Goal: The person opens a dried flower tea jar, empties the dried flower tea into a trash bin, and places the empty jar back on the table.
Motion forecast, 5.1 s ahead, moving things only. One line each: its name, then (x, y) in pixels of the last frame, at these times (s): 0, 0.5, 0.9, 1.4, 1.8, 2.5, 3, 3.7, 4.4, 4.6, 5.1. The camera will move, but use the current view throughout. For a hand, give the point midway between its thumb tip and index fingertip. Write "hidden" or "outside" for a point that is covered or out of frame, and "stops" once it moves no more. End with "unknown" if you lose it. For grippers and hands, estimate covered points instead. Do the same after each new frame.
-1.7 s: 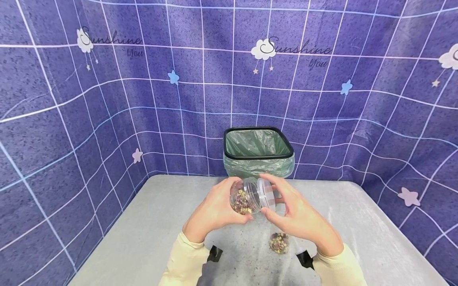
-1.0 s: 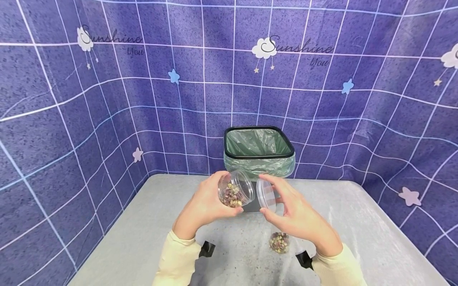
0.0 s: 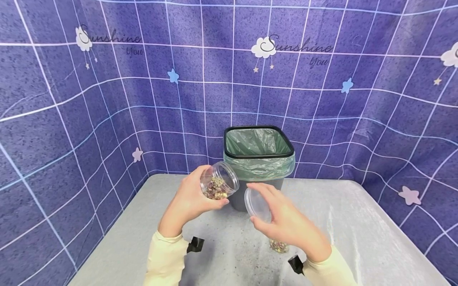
short clear plastic jar: (219, 181) (216, 180) (214, 180) (213, 179) (212, 178) (210, 178) (207, 177) stops
clear round jar lid: (258, 205) (251, 211) (245, 215) (241, 219) (239, 223) (236, 229) (236, 232) (240, 238) (241, 242) stops
left hand: (215, 185) (213, 184) (211, 184) (209, 183) (207, 182) (205, 182) (203, 181) stops
right hand: (245, 201) (238, 208) (234, 213) (231, 216) (229, 219) (225, 226) (226, 230) (232, 238) (234, 242) (234, 243) (233, 246)

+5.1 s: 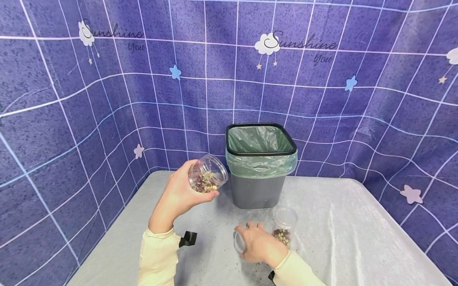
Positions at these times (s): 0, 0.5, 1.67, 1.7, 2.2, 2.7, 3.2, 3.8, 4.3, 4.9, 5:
right hand: (234, 243) (234, 245) (230, 242) (230, 242) (226, 235) (231, 222) (240, 210) (251, 193) (266, 173) (274, 157) (274, 156)

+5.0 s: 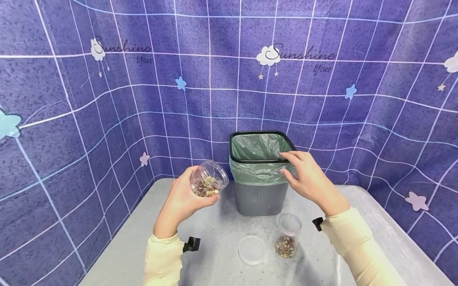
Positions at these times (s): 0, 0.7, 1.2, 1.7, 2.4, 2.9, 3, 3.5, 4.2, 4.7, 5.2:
short clear plastic jar: (209, 180) (208, 179) (209, 179) (210, 180) (210, 179) (211, 170) (210, 168) (213, 156) (221, 141) (222, 129) (227, 124)
left hand: (205, 183) (205, 183) (205, 183) (206, 184) (206, 182) (208, 173) (208, 171) (210, 159) (217, 145) (216, 132) (221, 128)

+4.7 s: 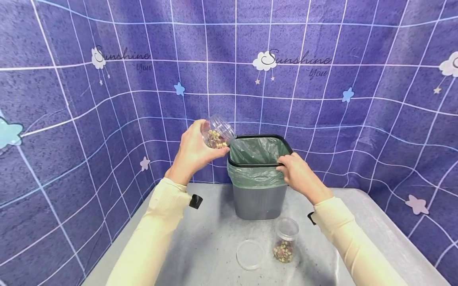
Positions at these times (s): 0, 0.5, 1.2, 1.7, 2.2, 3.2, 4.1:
short clear plastic jar: (218, 133) (223, 128) (227, 118) (230, 117) (234, 121) (239, 126) (243, 129)
left hand: (213, 136) (217, 132) (221, 123) (224, 120) (227, 123) (233, 130) (237, 130)

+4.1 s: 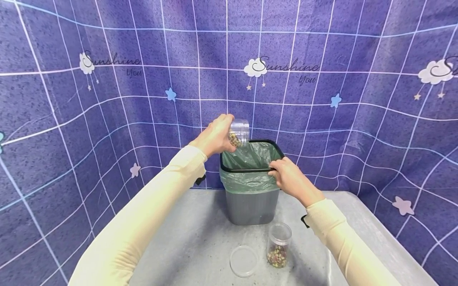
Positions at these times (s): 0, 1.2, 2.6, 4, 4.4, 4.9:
short clear plastic jar: (235, 133) (239, 136) (239, 137) (240, 138) stops

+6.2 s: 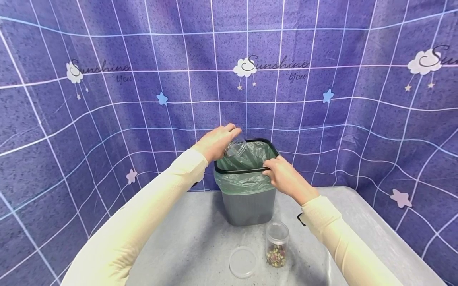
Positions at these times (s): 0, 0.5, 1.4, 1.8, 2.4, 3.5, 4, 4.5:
short clear plastic jar: (234, 145) (234, 146) (237, 147) (235, 147) (231, 143) (214, 143) (203, 156) (188, 178)
left hand: (226, 140) (228, 140) (234, 143) (231, 142) (220, 142) (208, 147) (201, 158) (187, 178)

